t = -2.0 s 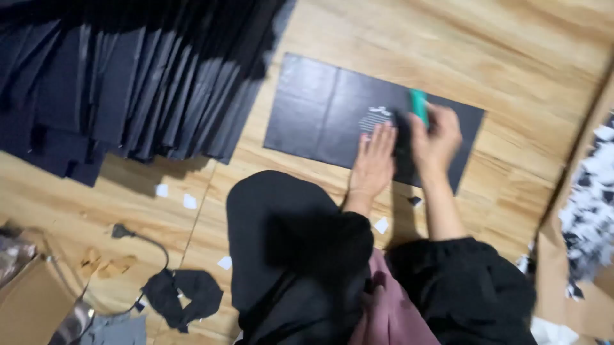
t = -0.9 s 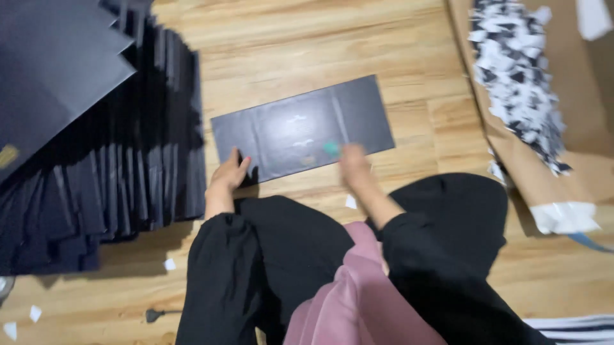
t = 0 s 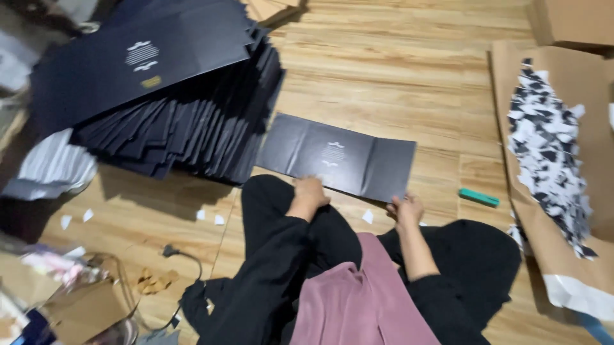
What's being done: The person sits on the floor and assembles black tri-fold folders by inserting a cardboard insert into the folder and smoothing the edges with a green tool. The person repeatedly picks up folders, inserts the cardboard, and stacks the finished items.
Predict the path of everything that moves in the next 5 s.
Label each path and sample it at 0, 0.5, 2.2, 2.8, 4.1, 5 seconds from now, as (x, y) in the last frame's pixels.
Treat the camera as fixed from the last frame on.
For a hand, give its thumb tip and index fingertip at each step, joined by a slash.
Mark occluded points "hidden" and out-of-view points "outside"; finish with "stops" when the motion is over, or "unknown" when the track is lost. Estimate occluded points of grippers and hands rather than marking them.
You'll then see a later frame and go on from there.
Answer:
black tri-fold folder: (335, 158) (379, 181) (139, 70) (139, 70) hidden (144, 51)
left hand: (332, 197)/(317, 185) (338, 196)/(339, 186) (251, 148)/(242, 137) (365, 226)/(364, 218) unknown
right hand: (393, 197)/(404, 192) (451, 222)/(462, 214) (408, 238)/(407, 226) (410, 235)/(408, 229) (367, 186)/(378, 165) (368, 187)/(380, 167)

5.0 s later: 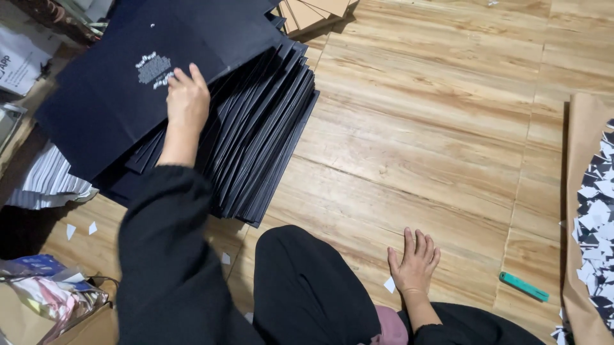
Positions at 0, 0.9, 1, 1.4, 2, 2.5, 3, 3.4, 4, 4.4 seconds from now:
black tri-fold folder: (155, 72) (159, 84) (156, 81) (164, 84) (174, 93) (210, 125) (349, 177) stops
left hand: (190, 88)/(191, 67) (199, 108)/(192, 79) (195, 99)/(189, 74) (204, 114)/(199, 87) (185, 107)/(203, 93) (231, 153)/(242, 140) (351, 239)/(361, 214) (357, 224)/(359, 208) (345, 198)/(336, 184) (299, 185)/(282, 198)
right hand: (391, 250)/(407, 230) (390, 250)/(406, 229) (390, 250)/(406, 229) (390, 250)/(406, 230) (388, 250)/(405, 230) (386, 249)/(403, 230) (387, 250)/(406, 240) stops

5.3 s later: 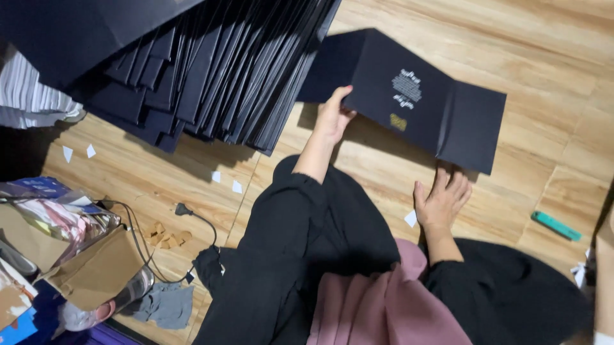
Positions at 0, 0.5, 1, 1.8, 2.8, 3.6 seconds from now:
black tri-fold folder: (406, 90) (407, 132) (408, 214) (410, 237) outside outside
left hand: (354, 87)/(349, 94) (373, 153)/(373, 170) (359, 274)/(371, 279) (331, 304)/(334, 283) (231, 30)/outside outside
right hand: (416, 184)/(441, 171) (426, 196)/(436, 185) (457, 248)/(454, 226) (498, 287)/(500, 261) (433, 182)/(458, 164) (436, 173)/(461, 154)

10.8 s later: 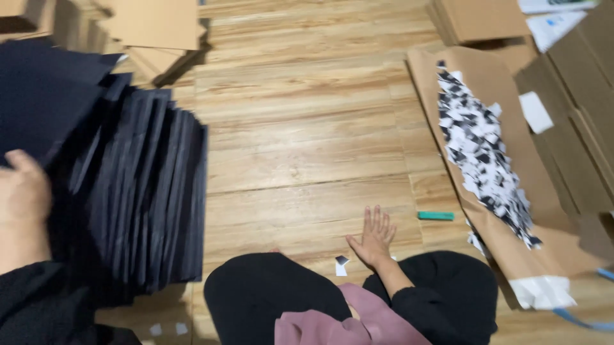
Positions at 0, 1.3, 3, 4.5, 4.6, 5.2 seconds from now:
black tri-fold folder: hidden (267, 286) (329, 206) hidden hidden hidden
bunch of black tri-fold folders: hidden outside (334, 145) (338, 182) (334, 202) (336, 209)
right hand: (347, 236)/(369, 208) (325, 264)/(319, 255) (437, 207)/(407, 201) (421, 206)/(434, 197) (420, 211)/(436, 201) (417, 216)/(431, 206)

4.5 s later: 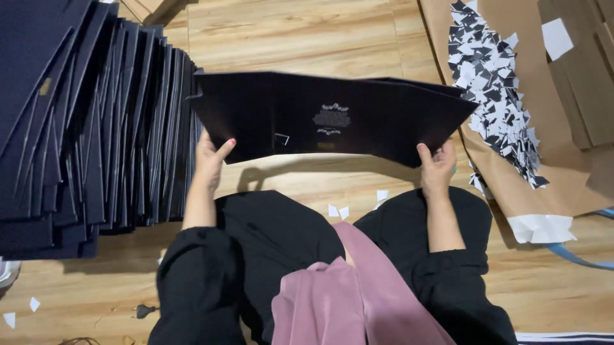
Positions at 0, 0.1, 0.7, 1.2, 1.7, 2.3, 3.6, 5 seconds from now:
bunch of black tri-fold folders: (332, 117) (327, 137) (330, 147) (329, 152) (331, 160) stops
left hand: (236, 137)/(224, 123) (232, 148)/(213, 129) (231, 166)/(220, 154) (296, 156)/(295, 138) (296, 162)/(296, 149) stops
right hand: (419, 143)/(433, 133) (417, 147)/(435, 136) (415, 156)/(431, 145) (414, 162)/(438, 153) (297, 194)/(298, 196) (302, 193)/(305, 196) (310, 190)/(308, 185) (405, 193)/(412, 190)

